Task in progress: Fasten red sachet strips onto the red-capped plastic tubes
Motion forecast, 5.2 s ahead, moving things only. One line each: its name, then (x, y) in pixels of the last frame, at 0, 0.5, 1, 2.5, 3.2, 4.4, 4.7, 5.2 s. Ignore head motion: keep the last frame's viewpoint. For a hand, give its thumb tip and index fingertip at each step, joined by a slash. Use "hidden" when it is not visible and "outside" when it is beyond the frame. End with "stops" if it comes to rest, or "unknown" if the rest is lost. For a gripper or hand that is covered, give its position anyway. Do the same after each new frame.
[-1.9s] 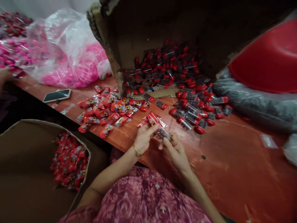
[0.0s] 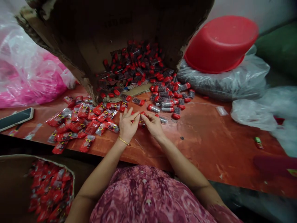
red-capped plastic tube: (161, 120) (161, 120) (159, 121) (143, 124) hidden hidden hidden hidden
red printed sachet: (141, 118) (135, 118) (137, 119) (134, 119) (126, 106) stops
red-capped plastic tube: (154, 108) (154, 108) (154, 108) (154, 108) (154, 114) (156, 115) stops
red printed sachet: hidden hidden hidden hidden (136, 118) (139, 117) (139, 113) (139, 113)
left hand: (139, 116)/(138, 111) (143, 120)/(142, 123) (138, 117)/(137, 121) (143, 121)/(142, 125) (139, 118)/(138, 116) (140, 116)/(138, 122) (138, 114)/(139, 116) (143, 116)/(142, 122)
right hand: (142, 115)/(141, 117) (144, 122)/(142, 127) (160, 122)/(163, 122) (139, 126)/(144, 125) (151, 117)/(152, 111) (146, 118)/(143, 121) (142, 116)/(142, 110) (143, 118)/(143, 125)

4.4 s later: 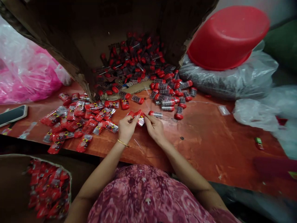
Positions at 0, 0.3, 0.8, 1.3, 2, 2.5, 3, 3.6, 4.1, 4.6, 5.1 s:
red-capped plastic tube: (155, 115) (155, 115) (155, 115) (156, 115) (150, 134) (149, 135) (149, 133) (152, 126) (147, 129) (145, 130) hidden
red printed sachet: (138, 116) (138, 113) (138, 113) (137, 115) (139, 119) (140, 119) (141, 119) (146, 116) (141, 120) (140, 122) hidden
left hand: (139, 116)/(137, 122) (137, 114)/(137, 115) (142, 117)/(140, 122) (136, 113)/(134, 118) (144, 120)/(142, 123) (144, 119)/(143, 124) (144, 121)/(142, 125) (145, 120)/(142, 122) (148, 121)/(146, 126) unknown
right hand: (145, 118)/(142, 121) (141, 116)/(142, 109) (142, 117)/(142, 125) (157, 117)/(159, 112) (154, 128)/(150, 137) (151, 128)/(152, 141) (154, 126)/(149, 135) (159, 123)/(155, 125) (157, 124)/(151, 125) (147, 129)/(149, 125) (154, 120)/(156, 121)

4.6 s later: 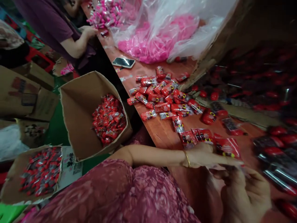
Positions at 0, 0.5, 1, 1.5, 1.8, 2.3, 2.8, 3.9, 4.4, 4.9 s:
red-capped plastic tube: (232, 127) (232, 127) (232, 130) (232, 132) (275, 156) (279, 193) outside (287, 206) (282, 201) (275, 196)
red printed sachet: hidden hidden hidden hidden hidden (222, 141) (225, 147) (253, 171) (257, 163) (255, 164)
right hand: (235, 168)/(239, 166) (245, 166)/(242, 167) (261, 145)/(261, 138) (249, 158)/(241, 155) (273, 168)/(264, 156) (280, 192)/(266, 185) (280, 181)/(279, 183) (270, 186)/(260, 180) (267, 181)/(257, 182) (256, 174)/(246, 182)

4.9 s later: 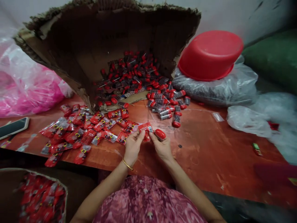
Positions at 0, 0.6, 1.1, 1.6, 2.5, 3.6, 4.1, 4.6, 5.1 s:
red-capped plastic tube: (160, 135) (157, 135) (159, 137) (159, 135) (159, 132) (154, 143) (151, 138) (146, 136) (141, 134)
red printed sachet: (145, 129) (140, 130) (146, 132) (147, 131) (144, 132) (138, 133) (140, 130) (138, 128) (134, 126)
left hand: (146, 131)/(146, 136) (142, 127)/(140, 130) (147, 133)/(145, 135) (146, 130)/(146, 133) (147, 134)/(145, 137) (144, 132)/(144, 137) (147, 134)/(145, 132) (142, 131)/(144, 133) (139, 129)/(139, 129)
right hand: (149, 133)/(153, 139) (156, 129)/(153, 135) (152, 138)/(154, 138) (152, 135)/(155, 133) (150, 134)/(154, 133) (152, 148)/(151, 137) (147, 142)/(149, 133) (142, 139)/(146, 132) (144, 138)/(145, 135)

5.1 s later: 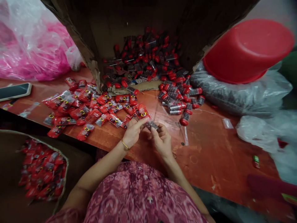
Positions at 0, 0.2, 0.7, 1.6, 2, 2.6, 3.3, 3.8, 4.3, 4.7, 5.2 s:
red-capped plastic tube: (149, 124) (149, 125) (153, 119) (154, 121) (153, 120) (158, 125) (156, 124) (155, 121) (155, 125) (164, 128) (158, 130)
red printed sachet: (143, 114) (145, 115) (150, 109) (151, 110) (150, 110) (150, 116) (149, 113) (152, 110) (144, 108) (145, 113) (148, 116)
left hand: (149, 118)/(148, 119) (153, 118)/(153, 121) (152, 116)/(152, 119) (154, 116)/(154, 120) (153, 119)/(154, 123) (151, 109)/(149, 118) (158, 120)/(155, 123) (164, 121)/(162, 120) (146, 105)/(144, 112) (145, 105)/(148, 113) (152, 114)/(153, 120)
right hand: (152, 128)/(153, 125) (151, 128)/(151, 128) (155, 124)/(156, 123) (155, 125)/(155, 125) (155, 123)/(155, 124) (162, 125)/(159, 128) (157, 126)/(156, 127) (157, 127)/(156, 125) (158, 127)/(158, 129) (165, 133)/(165, 127) (160, 135)/(155, 130)

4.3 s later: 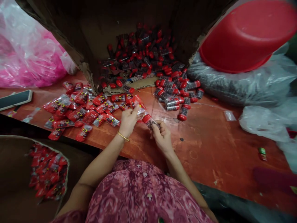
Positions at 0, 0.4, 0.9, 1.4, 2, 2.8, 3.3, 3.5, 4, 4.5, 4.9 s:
red-capped plastic tube: (150, 122) (159, 124) (153, 127) (152, 123) (155, 121) (153, 120) (153, 122) (153, 119) (160, 120) (159, 121) (157, 120)
red printed sachet: (138, 106) (139, 111) (142, 114) (142, 112) (145, 112) (144, 112) (140, 113) (145, 112) (158, 117) stops
left hand: (139, 103)/(138, 110) (139, 103)/(142, 110) (146, 111)/(147, 117) (149, 115)/(148, 119) (154, 119)/(150, 117) (148, 116)/(151, 123) (150, 115)/(153, 118) (157, 116)/(156, 118) (161, 123)/(161, 119) (159, 126)/(160, 119) (155, 125)/(157, 123)
right hand: (153, 124)/(154, 126) (160, 129)/(160, 123) (156, 131)/(149, 126) (155, 130)/(149, 125) (154, 126)/(158, 115) (152, 122)/(154, 119) (151, 123)/(154, 120) (152, 121)/(152, 120) (158, 123)/(159, 116) (160, 124)/(156, 121) (158, 124)/(155, 123)

